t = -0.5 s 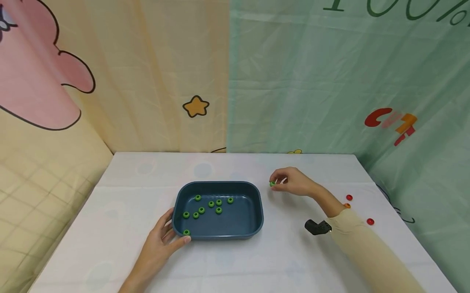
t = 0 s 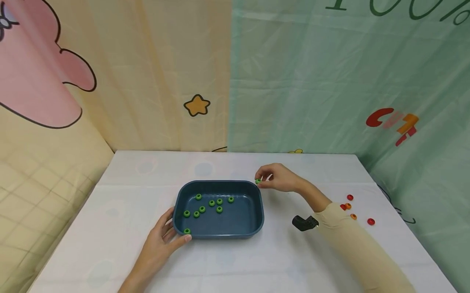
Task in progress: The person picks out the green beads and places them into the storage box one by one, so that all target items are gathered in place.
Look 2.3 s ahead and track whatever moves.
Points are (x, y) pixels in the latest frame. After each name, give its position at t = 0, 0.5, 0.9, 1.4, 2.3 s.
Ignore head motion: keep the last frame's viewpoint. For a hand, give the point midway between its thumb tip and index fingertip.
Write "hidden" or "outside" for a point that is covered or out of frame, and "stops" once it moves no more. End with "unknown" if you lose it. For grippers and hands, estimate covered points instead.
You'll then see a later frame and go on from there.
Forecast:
green bead: (258, 181) (243, 181) (232, 181) (209, 197) (209, 197)
right hand: (255, 184) (240, 184) (229, 185) (225, 184) (231, 184)

